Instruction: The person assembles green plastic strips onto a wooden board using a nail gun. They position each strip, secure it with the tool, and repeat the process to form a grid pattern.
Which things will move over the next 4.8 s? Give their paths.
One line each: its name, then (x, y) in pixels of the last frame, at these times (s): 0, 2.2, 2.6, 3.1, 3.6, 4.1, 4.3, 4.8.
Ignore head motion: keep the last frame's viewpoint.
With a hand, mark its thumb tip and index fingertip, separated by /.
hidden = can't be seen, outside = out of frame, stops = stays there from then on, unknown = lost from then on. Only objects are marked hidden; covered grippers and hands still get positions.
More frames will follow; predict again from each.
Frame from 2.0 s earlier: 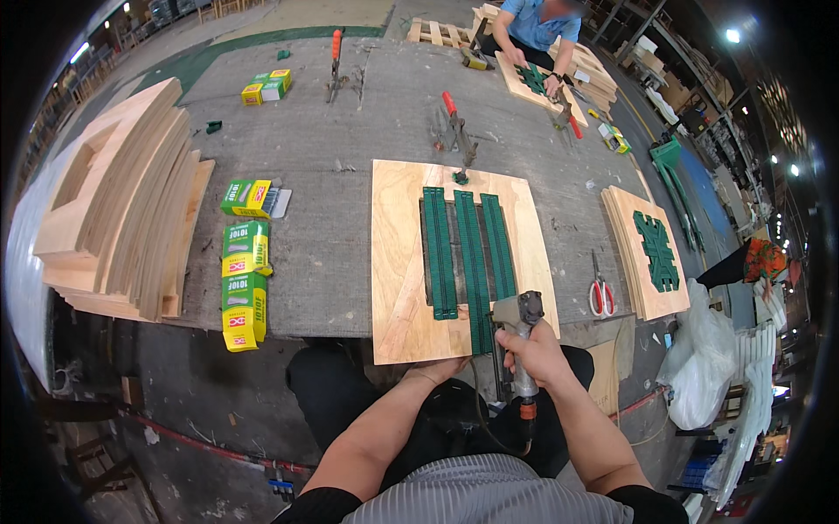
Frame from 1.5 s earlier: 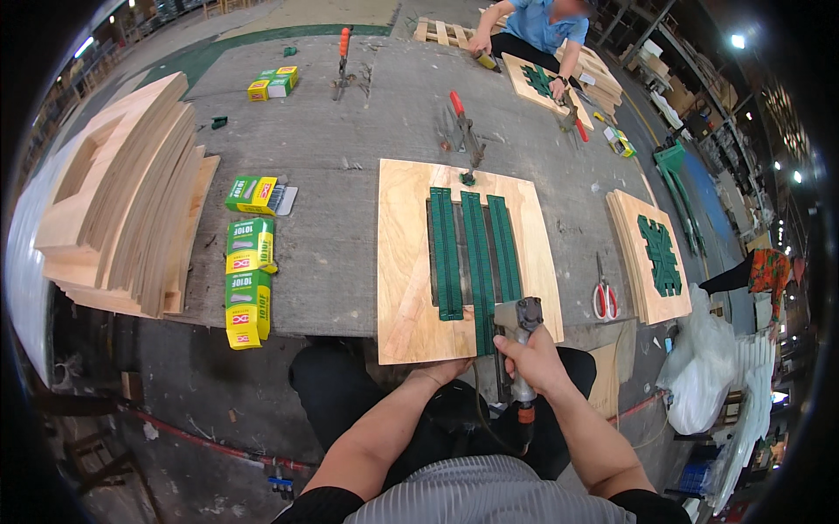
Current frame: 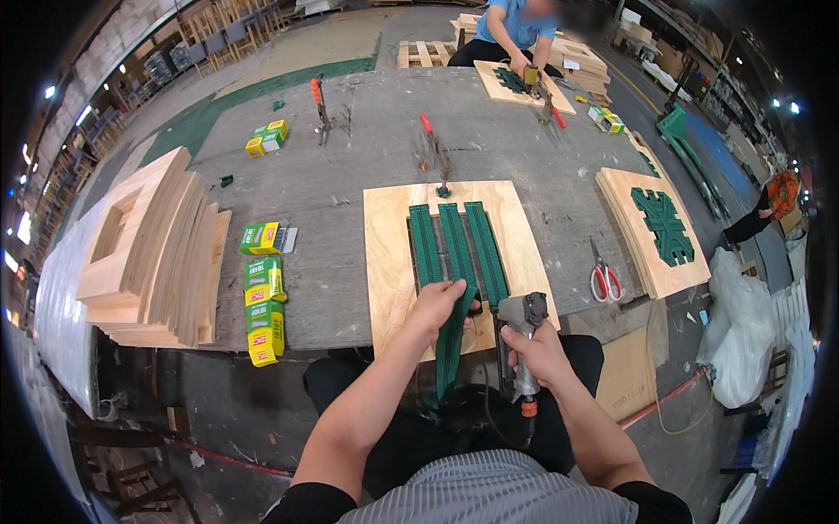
pneumatic staple gun: (520, 341) (557, 288) (553, 244) (569, 246) stops
red-handled scissors: (602, 272) (602, 272) (602, 272) (600, 267) (598, 270) (516, 316) (510, 315) (502, 314)
long green webbing strap: (448, 347) (455, 363) (462, 319) (464, 318) (441, 349) (448, 352) stops
left hand: (463, 282)/(471, 293) (473, 310)/(464, 316) (473, 325)/(465, 326) (470, 322)/(461, 321) (445, 282)/(452, 292) (454, 279)/(460, 288) stops
right hand: (502, 330)/(503, 324) (549, 271)/(547, 280) (540, 223)/(543, 238) (591, 282)/(603, 270) (588, 289)/(593, 264) (516, 329)/(515, 304) (513, 326)/(509, 302) (503, 327)/(499, 304)

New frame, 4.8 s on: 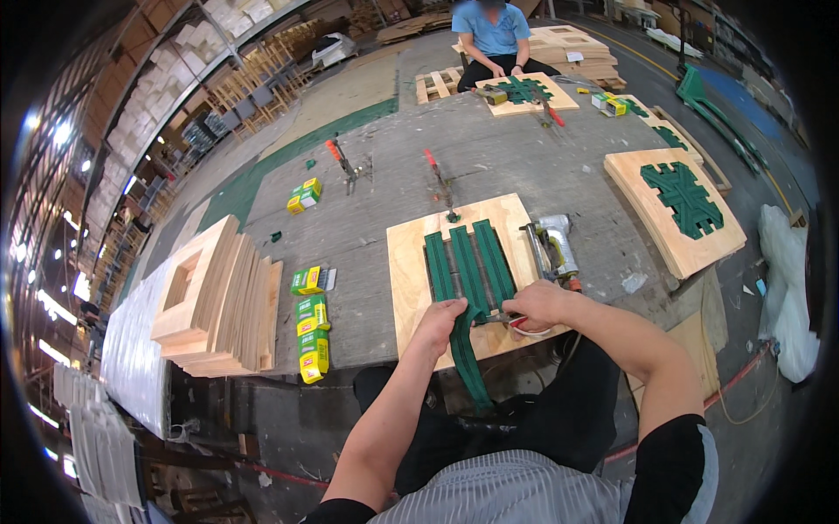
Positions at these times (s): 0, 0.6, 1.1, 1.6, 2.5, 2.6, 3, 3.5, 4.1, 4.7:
red-handled scissors: (511, 320) (601, 247) (615, 254) stops
wooden board with green straps: (468, 274) (468, 274) (468, 274) (468, 274) (468, 274) (468, 274) (468, 274) (460, 281) (444, 299) (478, 273)
long green webbing strap: (465, 358) (447, 394) (462, 383) (444, 343) (453, 331) (454, 338) (440, 350) (487, 397) (450, 420) (406, 377)
red-handled toggle clamp: (440, 182) (440, 182) (440, 182) (440, 182) (441, 159) (433, 161) (431, 169) stops
left hand: (464, 295)/(472, 304) (448, 389)/(451, 375) (458, 373)/(475, 371) (441, 291)/(440, 272) (450, 296)/(450, 272) (453, 291)/(451, 269) (440, 286)/(442, 278) (499, 383)/(508, 378) (453, 392)/(464, 378) (414, 363)/(419, 356)
right hand: (517, 333)/(512, 311) (600, 258)/(608, 244) (559, 247)/(572, 238) (542, 197)/(546, 186) (419, 117)/(422, 128) (435, 116)/(437, 122) (564, 280)/(565, 269) (566, 312)/(570, 306) (562, 290)/(530, 298) (533, 312)/(525, 306)

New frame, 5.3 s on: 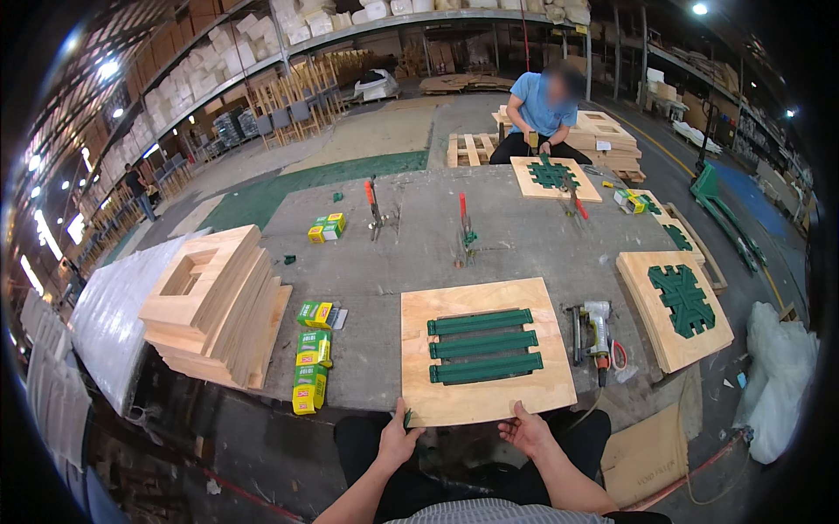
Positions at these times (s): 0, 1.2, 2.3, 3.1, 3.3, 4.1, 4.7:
long green webbing strap: (408, 421) (413, 427) (417, 433) (409, 420) (412, 422) (457, 419) (568, 375)
left hand: (424, 429)/(397, 398) (434, 433)/(405, 404) (434, 439)/(409, 408) (429, 427)/(402, 397) (431, 427)/(404, 397) (462, 390)/(455, 355) (511, 462)/(516, 457)
right hand: (519, 400)/(506, 409) (482, 234)/(482, 222) (493, 219)/(498, 211) (530, 386)/(538, 367) (532, 384)/(542, 364) (464, 423)/(462, 417) (605, 338)/(600, 332)

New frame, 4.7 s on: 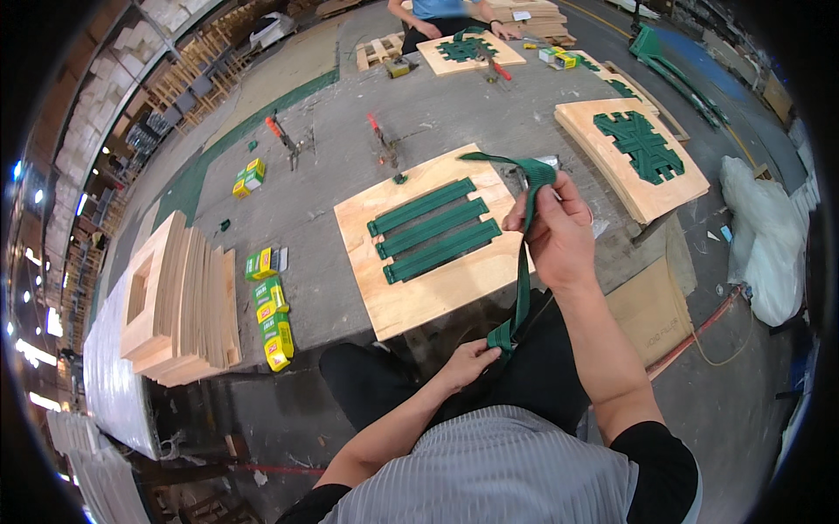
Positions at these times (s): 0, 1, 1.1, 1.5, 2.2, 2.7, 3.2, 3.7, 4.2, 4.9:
long green webbing strap: (527, 242) (466, 327) (463, 321) (445, 330) (415, 340) (416, 337) (435, 318) (442, 308) (426, 274) (412, 266)
left hand: (500, 352)/(504, 344) (468, 380)/(467, 371) (461, 393)/(461, 383) (402, 301)/(441, 303) (391, 330)/(394, 334) (405, 337)/(402, 337) (416, 298)/(407, 289) (417, 261)/(414, 256) (424, 265)/(418, 263) (413, 244)/(409, 246)
right hand: (551, 188)/(542, 182) (459, 272)/(445, 280) (456, 266)/(444, 273) (446, 371)/(440, 375) (497, 287)/(490, 303) (502, 280)/(496, 297) (439, 348)/(434, 339) (471, 332)/(473, 320) (418, 274)/(410, 276) (429, 253)/(413, 266)

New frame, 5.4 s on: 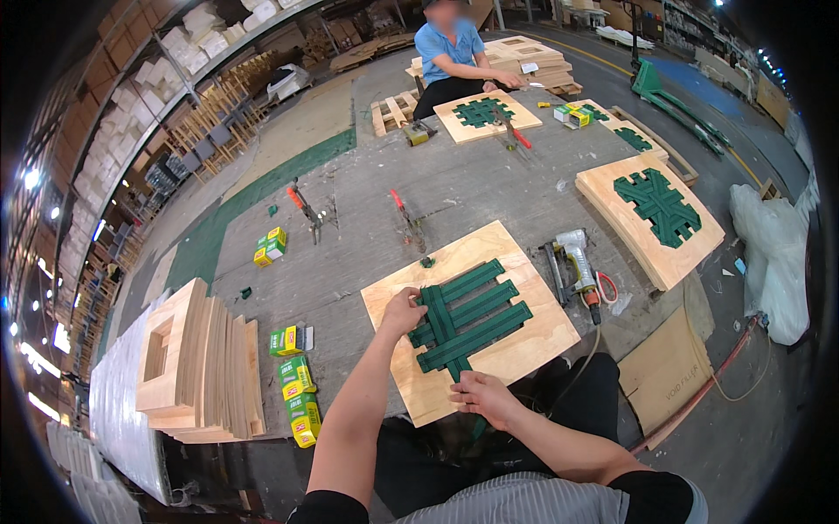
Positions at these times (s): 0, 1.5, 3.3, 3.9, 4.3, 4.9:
long green webbing strap: (448, 341) (423, 314) (452, 348) stops
left hand: (427, 307)/(419, 294) (403, 279)/(401, 279) (411, 294)/(413, 298) (415, 298)/(413, 294) (391, 298)/(389, 290) (392, 306)/(390, 295)
right hand: (462, 377)/(458, 378) (432, 370)/(428, 361) (424, 291)/(422, 286) (420, 292)/(420, 288) (420, 285)/(422, 283) (419, 284)/(421, 281)

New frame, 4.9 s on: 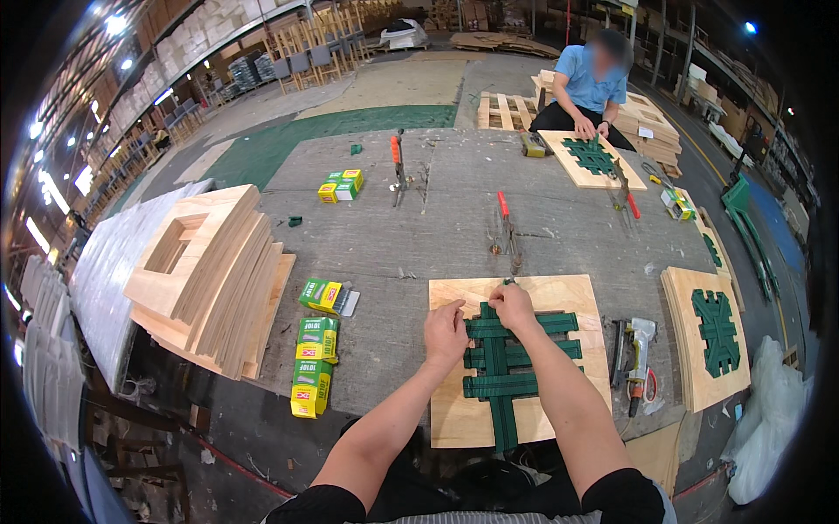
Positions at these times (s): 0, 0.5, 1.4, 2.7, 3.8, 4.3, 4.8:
pneumatic staple gun: (636, 352) (636, 352) (647, 350) (504, 325) (500, 328) (502, 327) (532, 327)
long green webbing strap: (498, 376) (503, 378) (505, 378) (506, 390) (509, 389) (505, 387) (504, 375)
left hand: (460, 313)/(462, 301) (499, 329)/(494, 305) (498, 328)/(493, 303) (495, 330)/(491, 304) (491, 329)/(488, 316) stops
right hand: (490, 300)/(492, 298) (501, 296)/(505, 291) (639, 348)/(649, 343) (498, 309)/(503, 303) (491, 315)/(496, 306) (494, 314)/(501, 305) (524, 307)/(528, 307)

